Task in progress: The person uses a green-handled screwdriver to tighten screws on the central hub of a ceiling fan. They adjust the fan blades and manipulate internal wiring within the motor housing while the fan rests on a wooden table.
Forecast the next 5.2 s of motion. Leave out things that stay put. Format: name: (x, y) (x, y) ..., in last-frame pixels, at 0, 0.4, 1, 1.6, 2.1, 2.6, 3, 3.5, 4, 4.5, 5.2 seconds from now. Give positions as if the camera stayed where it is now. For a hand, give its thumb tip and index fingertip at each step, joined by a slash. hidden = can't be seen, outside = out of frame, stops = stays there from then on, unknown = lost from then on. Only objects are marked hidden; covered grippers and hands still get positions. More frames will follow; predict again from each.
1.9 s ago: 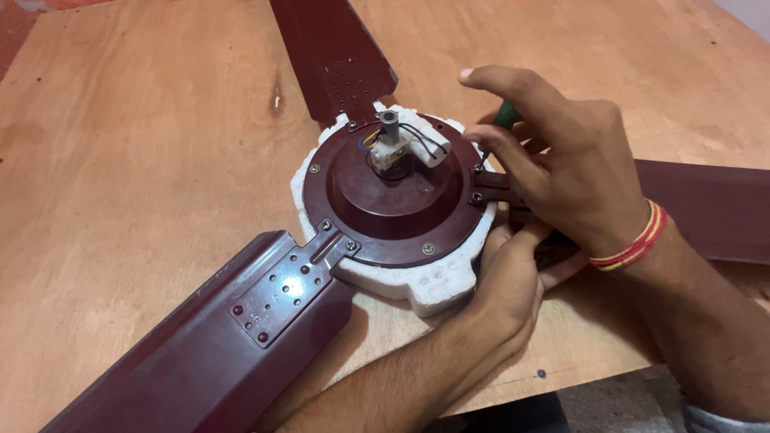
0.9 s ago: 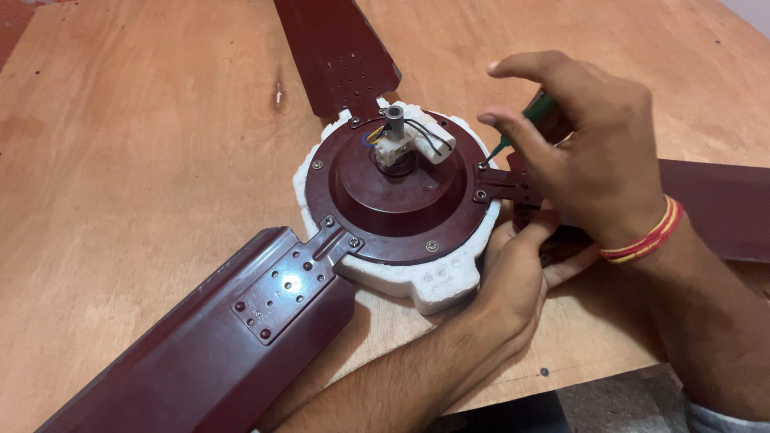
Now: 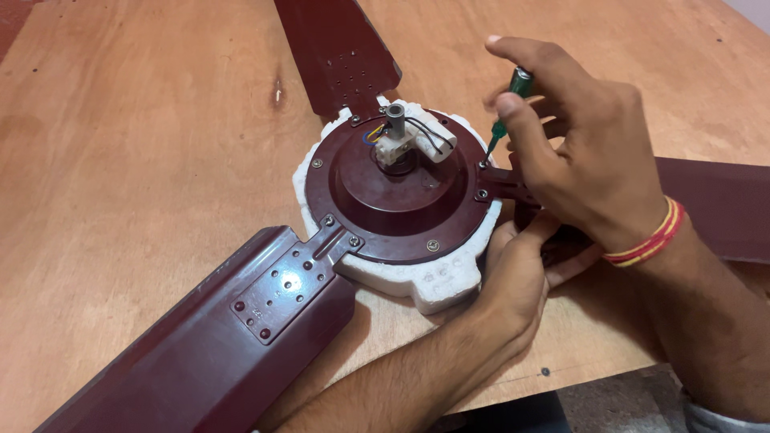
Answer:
green-handled screwdriver: (509, 105) (505, 100) (532, 98) (529, 104) (514, 107) (517, 104) (534, 110) (526, 106) (523, 110) (520, 107) (510, 108)
right hand: (501, 92)/(489, 32) (482, 98)/(507, 72) (513, 89)/(525, 17) (493, 105)/(512, 54) (524, 108)/(500, 41) (502, 107)/(505, 57) (499, 108)/(538, 95) (539, 85)/(513, 40) (539, 105)/(509, 64) (539, 103)/(505, 55) (521, 99)/(515, 85)

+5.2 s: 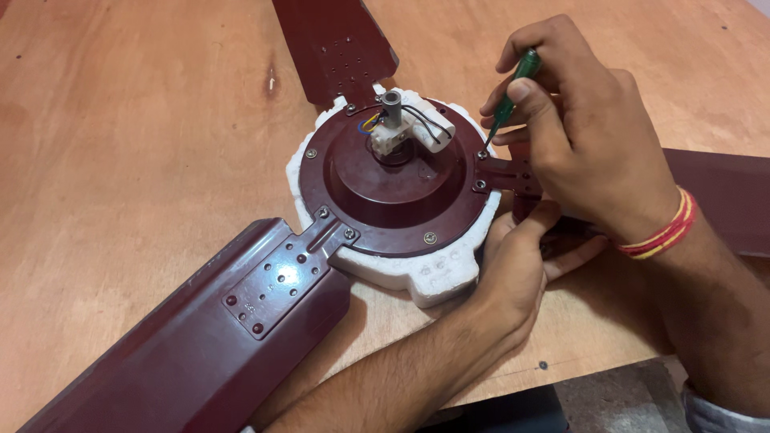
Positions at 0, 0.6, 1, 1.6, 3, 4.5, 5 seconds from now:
green-handled screwdriver: (511, 93) (525, 85) (524, 88) (524, 87) (522, 89) (519, 86) (526, 82)
left hand: (554, 195)/(581, 198) (552, 192)/(577, 195) (554, 191)/(568, 186) (551, 191)/(578, 195) stops
right hand: (524, 83)/(517, 68) (510, 65)/(529, 64) (517, 89)/(522, 65) (526, 77)/(523, 53) (505, 82)/(532, 72) (504, 70)/(532, 56) (510, 70)/(527, 55)

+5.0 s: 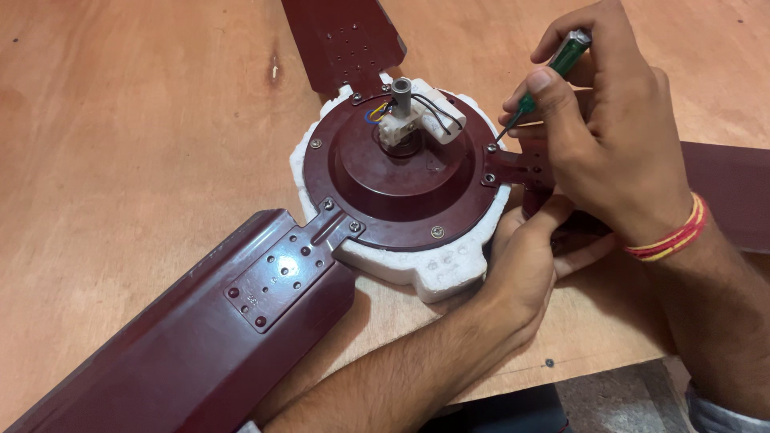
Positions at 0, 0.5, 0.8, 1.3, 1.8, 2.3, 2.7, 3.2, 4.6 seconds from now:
green-handled screwdriver: (546, 76) (544, 86) (546, 87) (546, 87) (534, 87) (541, 79) stops
right hand: (530, 63)/(548, 48) (544, 84)/(543, 53) (555, 85)/(544, 47) (558, 82)/(547, 55) (529, 81)/(536, 72) (522, 71)/(557, 68) (542, 82)/(552, 59) (543, 76)/(551, 58) (544, 78)/(546, 66)

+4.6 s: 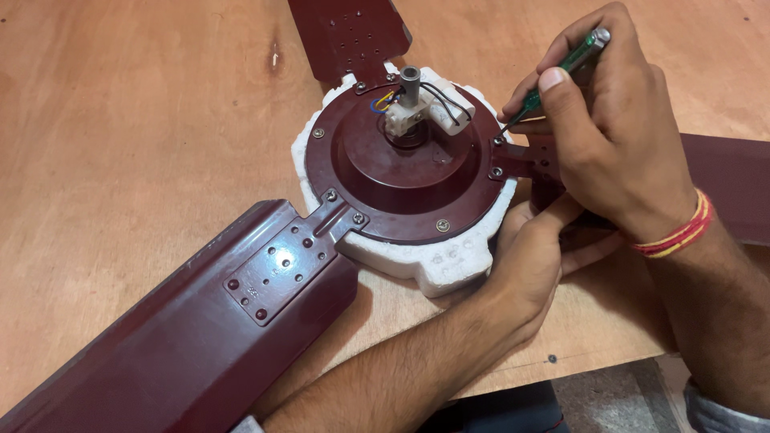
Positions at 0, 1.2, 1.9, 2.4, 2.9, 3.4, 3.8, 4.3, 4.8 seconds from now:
green-handled screwdriver: (557, 75) (545, 66) (562, 62) (583, 63) (563, 71) (564, 76) (550, 72) (561, 65) (552, 75)
right hand: (559, 69)/(561, 57) (528, 63)/(548, 53) (542, 50)/(561, 40) (583, 66)/(600, 18) (554, 69)/(572, 45) (551, 69)/(583, 42) (534, 73)/(560, 39) (540, 62)/(581, 24) (538, 74)/(559, 38)

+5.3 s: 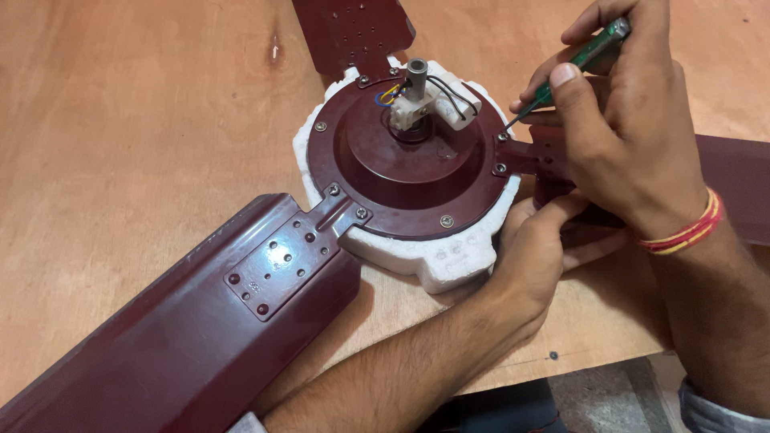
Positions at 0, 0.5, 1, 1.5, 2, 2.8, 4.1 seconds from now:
green-handled screwdriver: (570, 69) (564, 71) (550, 66) (568, 68) (601, 286) (623, 147) (566, 162)
left hand: (579, 192)/(609, 193) (580, 192)/(610, 193) (580, 192)/(606, 193) (580, 192)/(601, 189) (564, 182)/(592, 188) outside (622, 396)/(625, 376)
right hand: (573, 64)/(589, 35) (554, 66)/(571, 34) (538, 68)/(559, 28) (548, 58)/(576, 38) (591, 294)/(570, 248) (565, 152)/(569, 134) (521, 182)/(514, 156)

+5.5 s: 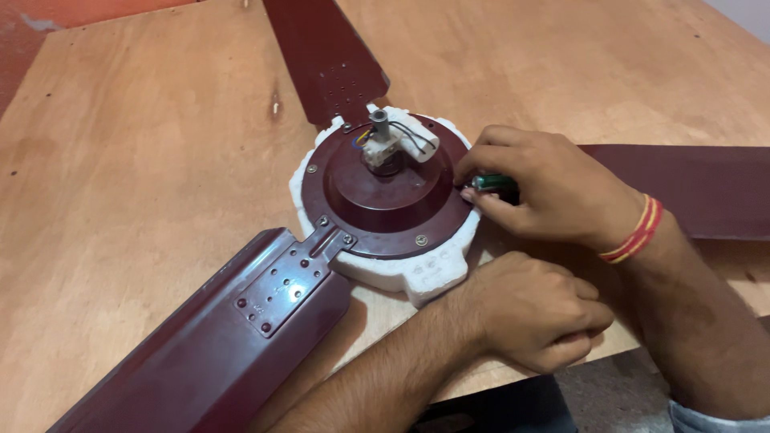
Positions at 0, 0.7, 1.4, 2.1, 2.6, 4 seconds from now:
green-handled screwdriver: (499, 184) (508, 183) (502, 172) (528, 125) (552, 82) (488, 134)
left hand: (590, 345)/(579, 335) (625, 338)/(608, 327) (621, 344)/(605, 321) (482, 177)/(483, 165) (453, 183)/(458, 168) (487, 163)/(463, 151)
right hand: (475, 199)/(463, 177) (482, 202)/(464, 181) (474, 189)/(472, 167) (481, 191)/(471, 163) (558, 70)/(549, 47) (488, 121)/(491, 94)

